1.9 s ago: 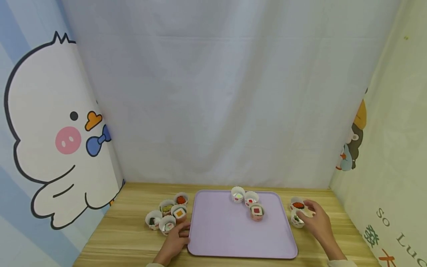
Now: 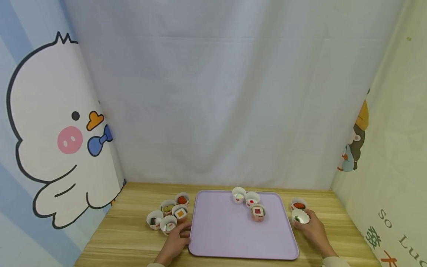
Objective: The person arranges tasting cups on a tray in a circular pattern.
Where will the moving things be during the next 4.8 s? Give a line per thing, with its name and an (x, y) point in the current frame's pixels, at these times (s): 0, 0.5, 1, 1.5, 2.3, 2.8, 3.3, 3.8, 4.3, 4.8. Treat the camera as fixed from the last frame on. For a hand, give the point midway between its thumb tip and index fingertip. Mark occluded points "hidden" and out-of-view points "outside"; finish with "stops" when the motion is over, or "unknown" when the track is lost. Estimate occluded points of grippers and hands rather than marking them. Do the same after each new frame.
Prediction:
white tasting cup with green and white sushi: (300, 219) (299, 219) (303, 218) (307, 213) (292, 215) (280, 219) (272, 223) (265, 225) (259, 226) (261, 224)
right hand: (291, 212) (290, 213) (294, 210) (297, 207) (281, 209) (271, 214) (264, 217) (257, 219) stops

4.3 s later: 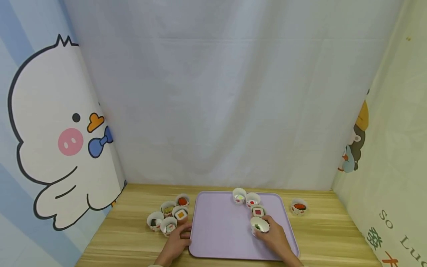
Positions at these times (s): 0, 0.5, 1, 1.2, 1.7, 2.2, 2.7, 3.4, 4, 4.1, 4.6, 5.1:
right hand: (253, 220) (255, 219) (255, 220) (256, 220) (259, 216) (267, 204) (279, 197) (297, 192) (302, 197) (300, 199) (294, 200) (293, 202)

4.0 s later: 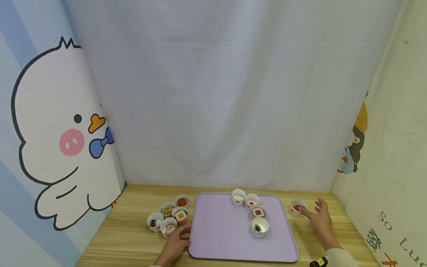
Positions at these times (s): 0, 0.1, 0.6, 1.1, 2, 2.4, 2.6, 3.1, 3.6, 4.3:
white tasting cup with red roe sushi: (298, 208) (298, 208) (299, 208) (300, 208) (299, 207) (300, 208) (300, 208) (310, 210) (315, 209) (302, 207)
right hand: (302, 198) (300, 200) (294, 202) (293, 203) (290, 201) (292, 202) (292, 202) (301, 204) (305, 203) (293, 201)

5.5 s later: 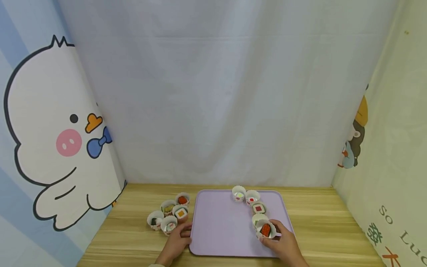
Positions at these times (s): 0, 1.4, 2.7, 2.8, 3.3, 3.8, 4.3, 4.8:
white tasting cup with red roe sushi: (266, 231) (256, 237) (250, 234) stops
right hand: (258, 224) (253, 233) (262, 223) (264, 221) (276, 214) (284, 217) (287, 222) (287, 224)

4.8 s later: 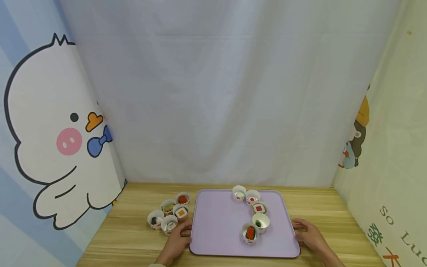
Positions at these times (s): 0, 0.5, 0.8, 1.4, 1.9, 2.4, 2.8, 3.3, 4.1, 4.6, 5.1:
white tasting cup with dark seaweed sushi: (155, 220) (155, 220) (155, 220) (155, 220) (155, 220) (155, 220) (155, 220) (155, 220) (156, 219) (153, 219) (146, 220)
left hand: (191, 226) (191, 226) (191, 225) (193, 223) (188, 219) (167, 211) (156, 206) (155, 210) (159, 213) (158, 214) (153, 214)

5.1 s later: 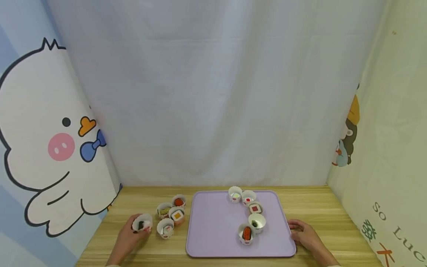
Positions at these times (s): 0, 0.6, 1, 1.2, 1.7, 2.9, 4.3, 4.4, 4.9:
white tasting cup with dark seaweed sushi: (142, 224) (149, 217) (160, 213) (173, 213) (195, 216) (221, 227) (229, 229) stops
left hand: (149, 217) (154, 210) (165, 206) (178, 206) (198, 210) (221, 223) (226, 221) (225, 220) (220, 215)

